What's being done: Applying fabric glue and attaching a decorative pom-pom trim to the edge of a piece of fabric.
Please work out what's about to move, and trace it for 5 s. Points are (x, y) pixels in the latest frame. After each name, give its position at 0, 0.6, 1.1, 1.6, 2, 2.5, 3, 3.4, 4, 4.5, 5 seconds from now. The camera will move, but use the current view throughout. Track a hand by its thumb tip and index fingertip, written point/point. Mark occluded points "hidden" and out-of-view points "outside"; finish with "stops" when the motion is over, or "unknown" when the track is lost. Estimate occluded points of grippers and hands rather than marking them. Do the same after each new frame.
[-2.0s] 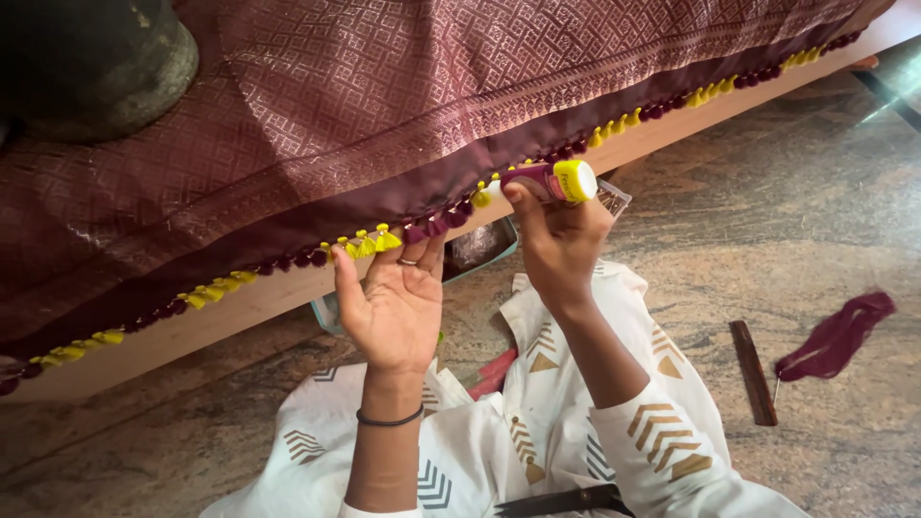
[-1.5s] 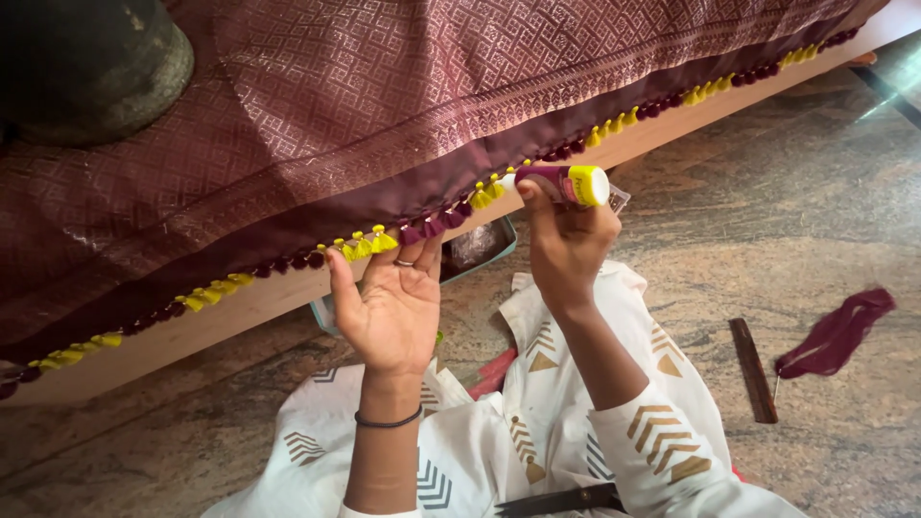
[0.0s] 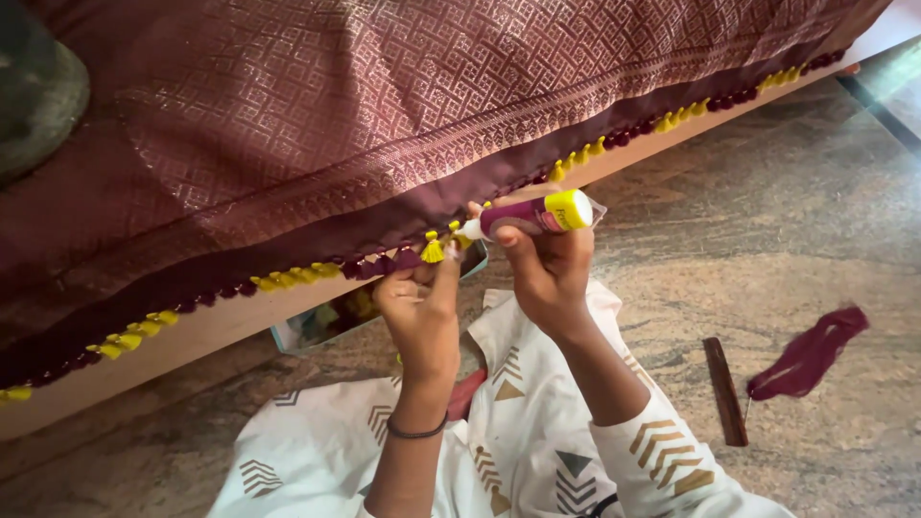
purple and yellow fabric glue bottle: (531, 217) (545, 206) (562, 203) (556, 213) (579, 209) (586, 204) (588, 201) (603, 199) (617, 201) stops
maroon saree with tassel trim: (338, 144) (331, 144) (331, 141) (345, 134) (358, 135) (357, 134) (365, 133) stops
left hand: (451, 253)/(451, 271) (437, 267)/(454, 238) (427, 270)/(447, 240) (426, 270)/(441, 239) (432, 271)/(447, 237) (431, 274)/(448, 236) (432, 274)/(446, 253) (435, 275)/(454, 234) (435, 276)/(451, 239) (435, 277)/(449, 235) (431, 278)/(445, 233)
right hand: (503, 227)/(510, 202) (519, 215)/(518, 195) (533, 212)/(535, 198) (525, 214)/(530, 198) (546, 209)/(553, 194) (558, 205)/(565, 189) (555, 203)/(566, 189) (572, 200)/(580, 186) (581, 200)/(595, 186) stops

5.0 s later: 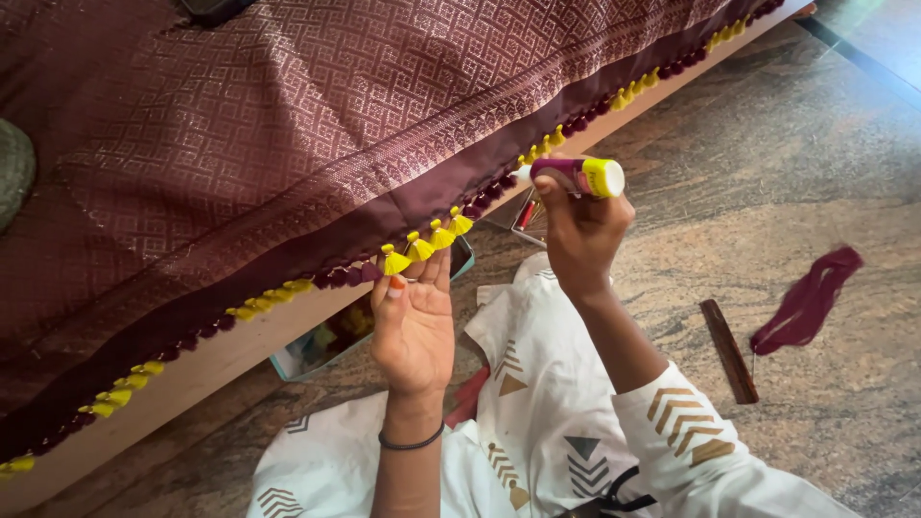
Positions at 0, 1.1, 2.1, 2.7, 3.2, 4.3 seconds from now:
purple and yellow fabric glue bottle: (573, 176) (668, 174) (543, 175) (544, 182) (565, 168) (589, 156)
maroon saree with tassel trim: (309, 155) (339, 123) (360, 157) (357, 160) (356, 157) (357, 150)
left hand: (397, 288)/(405, 240) (445, 229)/(456, 213) (382, 280)/(441, 211) (394, 273)/(448, 210) (381, 275)/(441, 224) (399, 269)/(460, 221)
right hand: (544, 180)/(555, 164) (635, 172)/(643, 149) (516, 204)/(506, 186) (517, 205)/(514, 181) (534, 191)/(529, 172) (556, 172)/(554, 158)

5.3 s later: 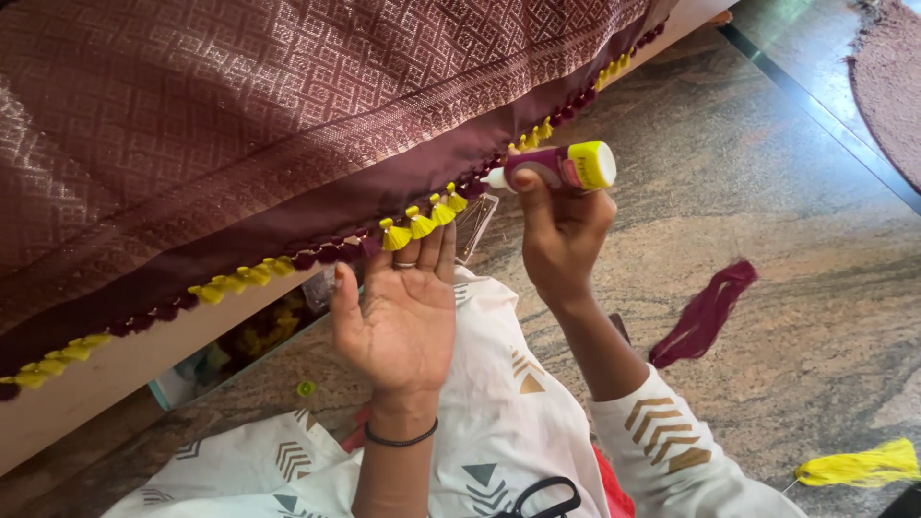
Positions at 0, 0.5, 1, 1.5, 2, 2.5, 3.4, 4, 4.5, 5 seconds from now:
purple and yellow fabric glue bottle: (554, 168) (557, 161) (555, 160) (588, 151) (610, 148) (577, 153) (585, 153) (602, 152) (613, 151) (617, 153)
maroon saree with tassel trim: (288, 137) (291, 131) (300, 132) (299, 120) (313, 78) (335, 73) (344, 73) (349, 74) (353, 78) (362, 77)
left hand: (332, 269)/(399, 214) (336, 270)/(404, 217) (337, 269)/(403, 214) (360, 265)/(397, 218) (444, 181)/(486, 155) (457, 184)/(508, 153) (453, 189)/(495, 160) (452, 201)/(494, 170) (449, 200)/(489, 166) (447, 202)/(486, 165)
right hand: (521, 176)/(525, 159) (526, 169)/(533, 153) (529, 166)/(535, 153) (561, 155)/(566, 146) (587, 153)/(588, 141) (552, 160)/(548, 155) (561, 158)/(558, 154) (578, 157)/(573, 155) (589, 152)/(583, 151) (590, 151)/(586, 152)

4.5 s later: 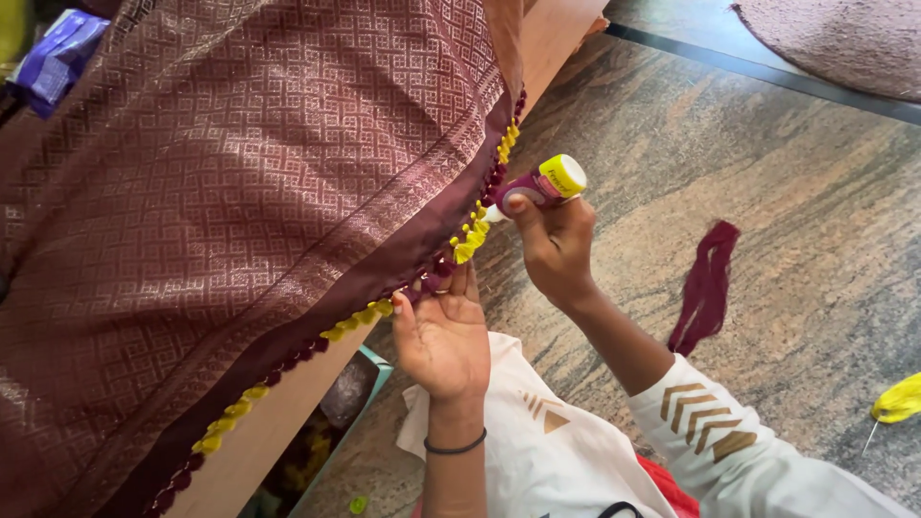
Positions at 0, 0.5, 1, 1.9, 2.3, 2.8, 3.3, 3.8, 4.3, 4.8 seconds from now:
purple and yellow fabric glue bottle: (538, 186) (543, 187) (538, 186) (501, 136) (383, 87) (326, 59) (329, 65) (331, 76) (364, 80) (370, 94)
maroon saree with tassel trim: (252, 223) (259, 219) (264, 215) (180, 175) (176, 170) (167, 166) (170, 163) (170, 166) (158, 166) (154, 167)
left hand: (393, 298)/(423, 246) (391, 301)/(420, 246) (396, 305)/(427, 247) (210, 177)/(208, 122) (139, 194)/(157, 120) (132, 181)/(136, 112) (144, 179)/(140, 109) (152, 181)/(138, 115) (129, 180)/(119, 117) (124, 184)/(115, 119)
right hand: (515, 197)/(511, 195) (516, 195)/(513, 195) (514, 193)/(516, 193) (491, 141)/(481, 134) (374, 100)/(364, 101) (305, 85)/(308, 81) (308, 92)/(310, 94) (306, 103)/(310, 101) (337, 107)/(337, 104) (343, 120)/(345, 116)

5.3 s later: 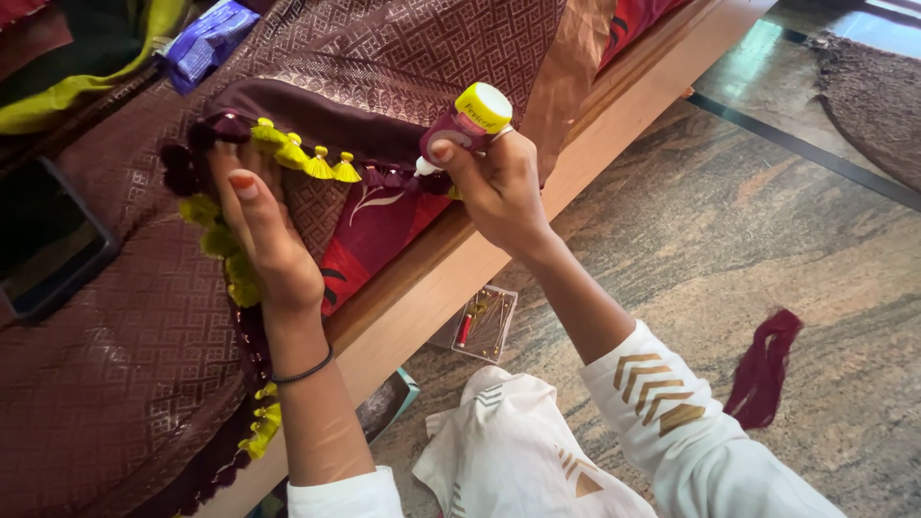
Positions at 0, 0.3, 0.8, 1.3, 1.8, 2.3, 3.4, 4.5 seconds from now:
purple and yellow fabric glue bottle: (463, 127) (493, 123) (484, 133) (507, 135) (547, 154) (519, 193) (527, 213) (527, 214)
left hand: (233, 186)/(219, 119) (228, 187)/(218, 118) (225, 188)/(212, 122) (225, 184)/(209, 125) (228, 189)/(207, 126) (226, 189)/(206, 122) (228, 191)/(212, 120) (216, 196)/(187, 126)
right hand: (440, 147)/(439, 142) (468, 139)/(465, 135) (460, 150)/(459, 147) (483, 149)/(481, 148) (519, 162)/(521, 147) (495, 204)/(509, 181) (503, 216)/(513, 197) (500, 217)/(513, 200)

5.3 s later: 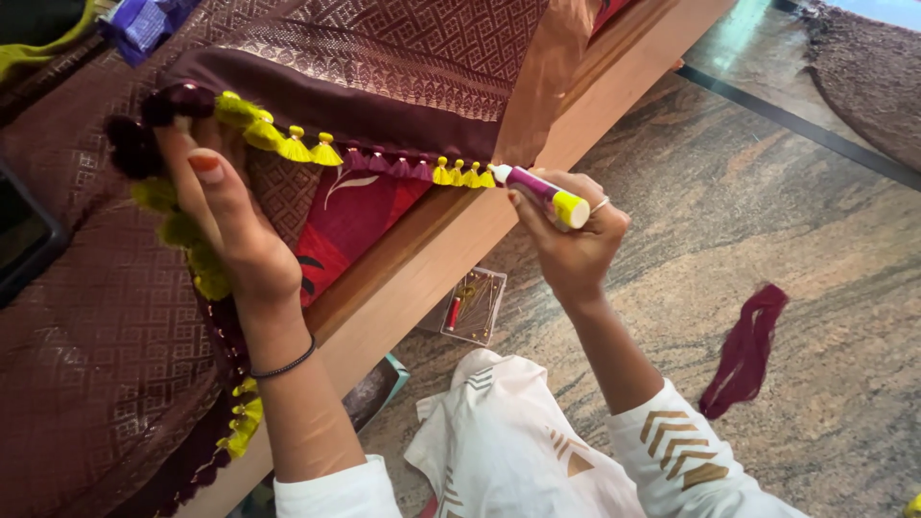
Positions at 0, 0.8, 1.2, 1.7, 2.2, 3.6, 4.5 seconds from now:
purple and yellow fabric glue bottle: (543, 193) (557, 187) (552, 190) (569, 186) (563, 193) (592, 195) (580, 189)
left hand: (203, 176)/(169, 94) (194, 177)/(167, 98) (196, 175)/(164, 94) (199, 176)/(156, 108) (197, 173)/(155, 106) (190, 177)/(145, 102) (173, 185)/(133, 110)
right hand: (515, 195)/(532, 180) (532, 189)/(547, 174) (529, 191)/(542, 175) (547, 188)/(559, 172) (540, 192)/(554, 176) (567, 194)/(584, 178) (559, 189)/(572, 175)

